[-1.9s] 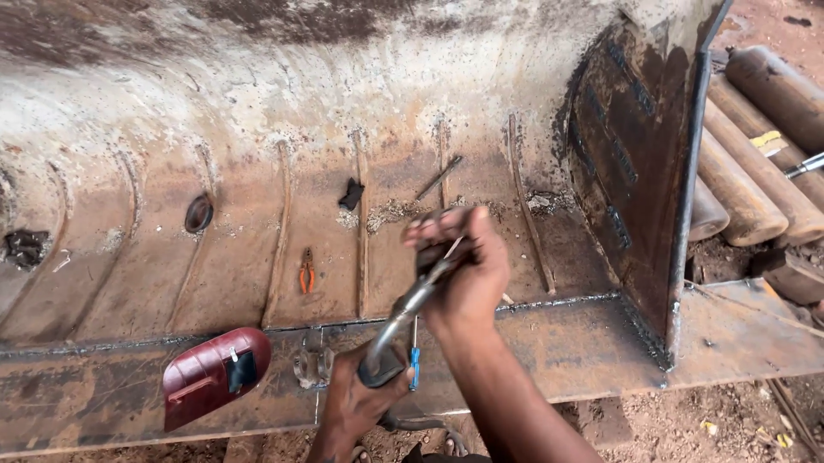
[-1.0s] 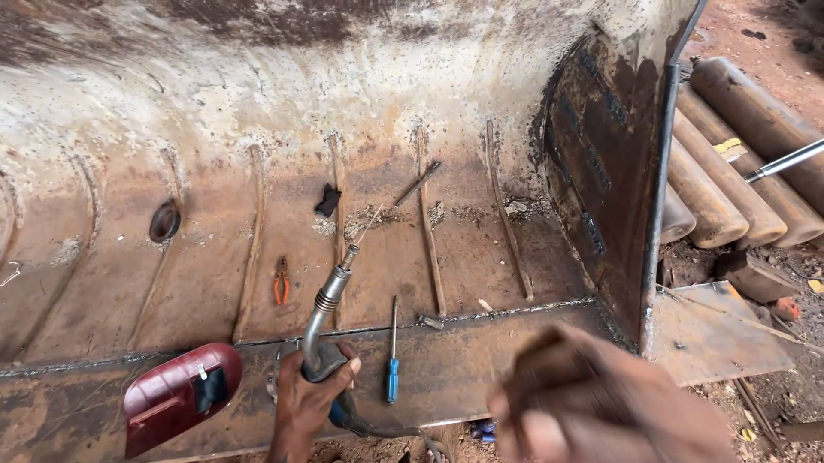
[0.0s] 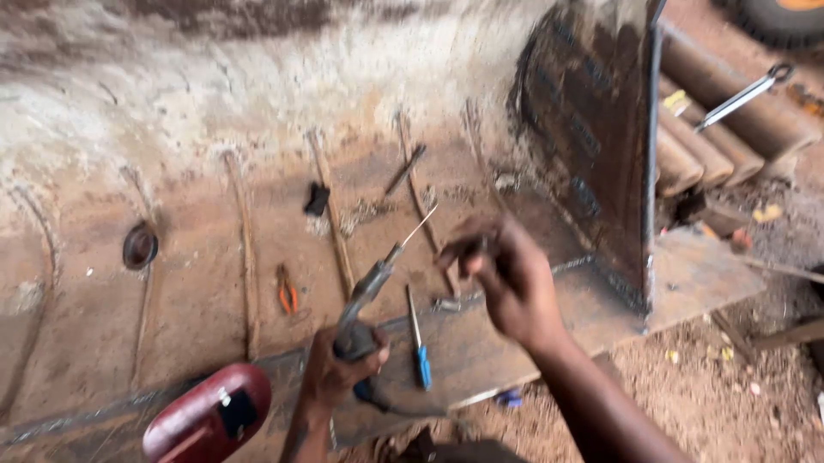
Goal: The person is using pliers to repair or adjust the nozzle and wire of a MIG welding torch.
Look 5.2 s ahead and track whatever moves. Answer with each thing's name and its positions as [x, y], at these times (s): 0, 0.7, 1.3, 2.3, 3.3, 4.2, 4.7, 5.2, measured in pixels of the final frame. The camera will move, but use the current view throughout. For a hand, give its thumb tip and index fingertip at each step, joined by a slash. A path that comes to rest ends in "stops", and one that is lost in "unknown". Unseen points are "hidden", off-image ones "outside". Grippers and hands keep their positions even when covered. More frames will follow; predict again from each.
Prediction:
MIG welding torch: [349, 324] [362, 331] [366, 339] [388, 329] [394, 323] [386, 338] [371, 339] [372, 341]
small metal contact tip: [479, 250] [463, 200] [466, 206] [457, 209] [463, 207] [518, 233] [558, 251] [601, 261]
left hand: [384, 356]/[381, 348] [405, 355]/[395, 347] [412, 359]/[399, 351] [427, 341]/[416, 341] [427, 339]/[419, 342] [422, 354]/[411, 352] [414, 351]/[405, 345] [415, 352]/[405, 346]
right hand: [468, 255]/[460, 242] [468, 197]/[455, 197] [471, 204]/[461, 206] [466, 200]/[448, 212] [470, 197]/[453, 210] [616, 120]/[607, 124] [542, 265]/[543, 238] [578, 283]/[573, 253]

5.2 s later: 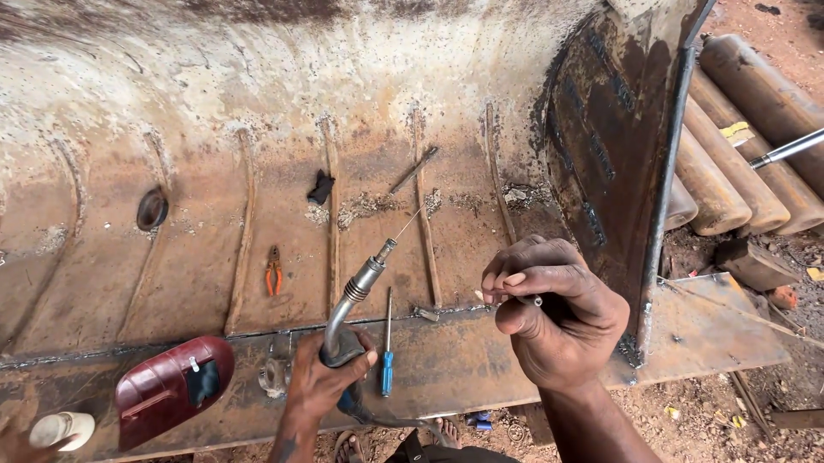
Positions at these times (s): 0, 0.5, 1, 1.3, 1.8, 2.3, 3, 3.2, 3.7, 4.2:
MIG welding torch: [332, 337] [336, 344] [341, 347] [342, 346] [352, 353] stops
small metal contact tip: [533, 301] [540, 292] [523, 284] [524, 254] [500, 224] [492, 232] [453, 262] [491, 237] [464, 256] [476, 241]
left hand: [373, 356]/[366, 348] [381, 364]/[373, 355] [383, 373]/[374, 359] [384, 372]/[376, 357] [396, 381]/[386, 368] [397, 378]/[387, 365] [401, 377]/[392, 366] stops
right hand: [500, 321]/[507, 286] [528, 320]/[518, 280] [516, 302]/[524, 272] [537, 252]/[521, 228] [514, 215]/[501, 209] [506, 222]/[495, 217] [463, 258]/[455, 255] [496, 238]/[486, 237] [475, 251]/[470, 256] [481, 234]/[481, 242]

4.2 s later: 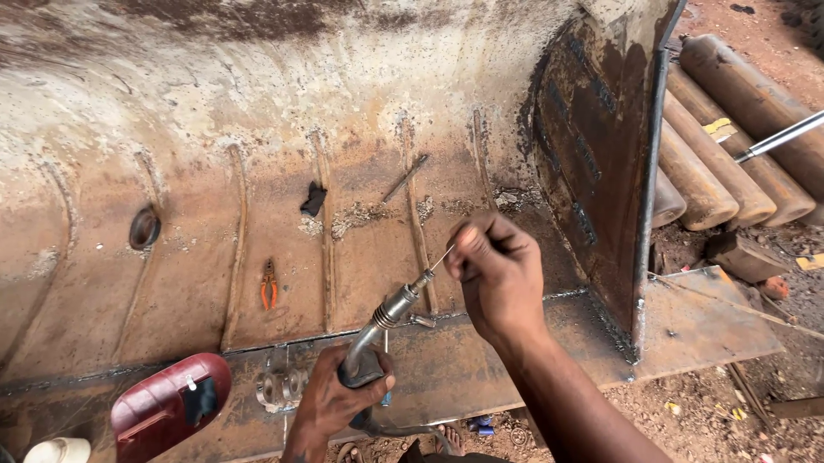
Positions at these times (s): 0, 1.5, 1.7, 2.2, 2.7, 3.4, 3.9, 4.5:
small metal contact tip: [461, 240] [456, 237] [454, 236] [428, 249] [427, 248] [429, 242] [446, 230] [463, 217]
left hand: [396, 383]/[387, 375] [392, 378]/[383, 369] [391, 376]/[381, 366] [389, 373]/[379, 364] [391, 374]/[381, 363] [402, 366]/[393, 362] [399, 381]/[391, 380] [398, 371]/[389, 366]
right hand: [466, 234]/[466, 242] [450, 232]/[454, 245] [449, 232]/[452, 242] [436, 236]/[440, 248] [432, 236]/[436, 241] [449, 213]/[421, 240] [531, 175]/[495, 187] [459, 218]/[445, 208]

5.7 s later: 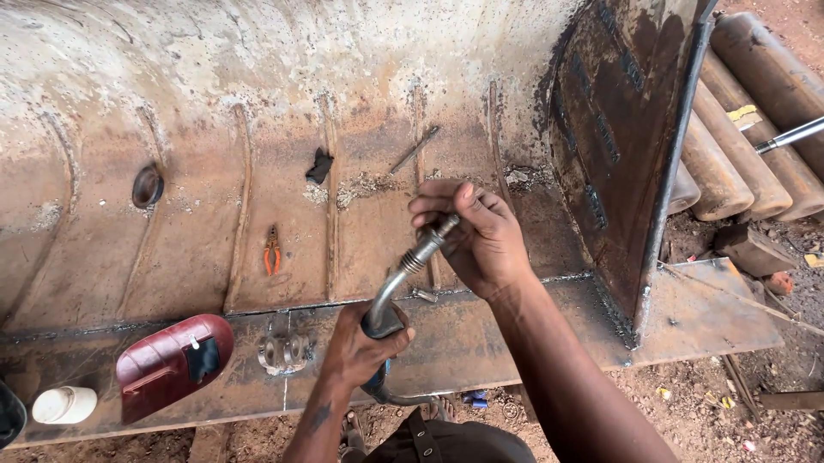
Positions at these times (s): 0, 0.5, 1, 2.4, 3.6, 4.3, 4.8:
MIG welding torch: [377, 310] [372, 312] [368, 315] [348, 317] [358, 323] [368, 325] [369, 324]
small metal contact tip: [463, 210] [465, 201] [459, 208] [546, 333] [520, 247] [498, 204] [471, 229]
left hand: [414, 335]/[403, 329] [412, 335]/[400, 331] [410, 335]/[398, 332] [388, 339]/[381, 336] [401, 348]/[391, 340] [409, 352]/[399, 344] [412, 350]/[400, 342]
right hand: [459, 185]/[432, 193] [470, 202]/[456, 199] [461, 214]/[447, 210] [527, 326]/[534, 298] [519, 250]/[519, 232] [502, 205]/[495, 195] [475, 228]/[475, 220]

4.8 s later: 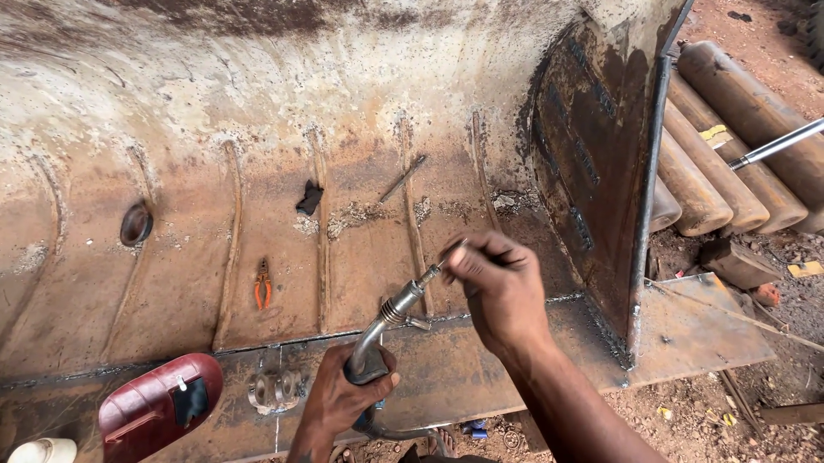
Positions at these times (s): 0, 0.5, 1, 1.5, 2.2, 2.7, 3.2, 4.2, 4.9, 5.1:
MIG welding torch: [358, 354] [360, 357] [360, 357] [360, 358] [363, 358] [360, 358] [362, 358] [364, 356] [363, 345] [365, 337]
small metal contact tip: [452, 256] [466, 243] [447, 257] [468, 242] [452, 263] [466, 243] [470, 247] [450, 261] [444, 246] [443, 240]
right hand: [456, 255]/[455, 247] [454, 250]/[457, 252] [454, 262]/[449, 255] [466, 254]/[461, 241] [455, 256]/[462, 255] [463, 254]/[461, 241] [463, 259]/[460, 253] [450, 265]/[450, 257] [453, 246]/[443, 242] [442, 238]/[441, 239]

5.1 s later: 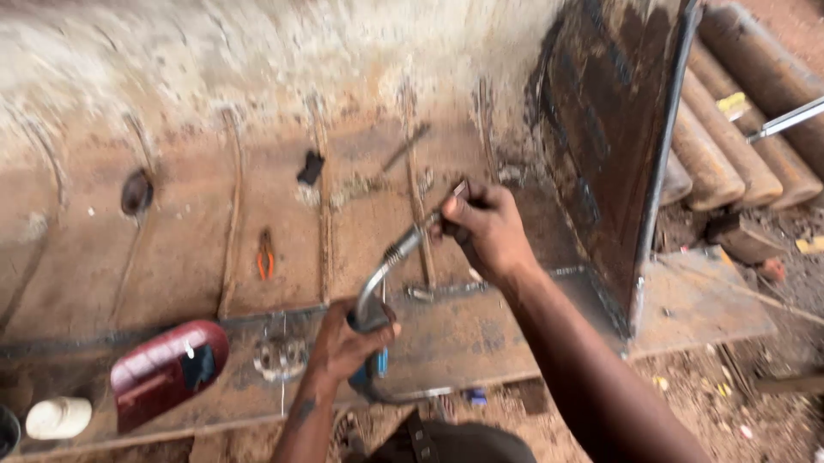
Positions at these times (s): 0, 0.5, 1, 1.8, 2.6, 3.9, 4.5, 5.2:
MIG welding torch: [366, 301] [362, 306] [360, 311] [350, 328] [346, 331] [290, 309] [233, 364] hidden
small metal contact tip: [448, 203] [443, 211] [437, 219] [429, 233] [419, 239] [330, 223] [289, 279] hidden
left hand: [399, 328]/[389, 324] [398, 331]/[388, 328] [391, 336]/[381, 333] [382, 353]/[371, 351] [375, 352]/[358, 348] [316, 316]/[317, 318] [278, 383]/[272, 386] unknown
right hand: [447, 201]/[446, 202] [444, 199]/[444, 207] [435, 213]/[442, 221] [424, 234]/[434, 230] [417, 231]/[425, 238] [448, 413]/[443, 407] [479, 345]/[484, 344] [474, 355]/[479, 349]

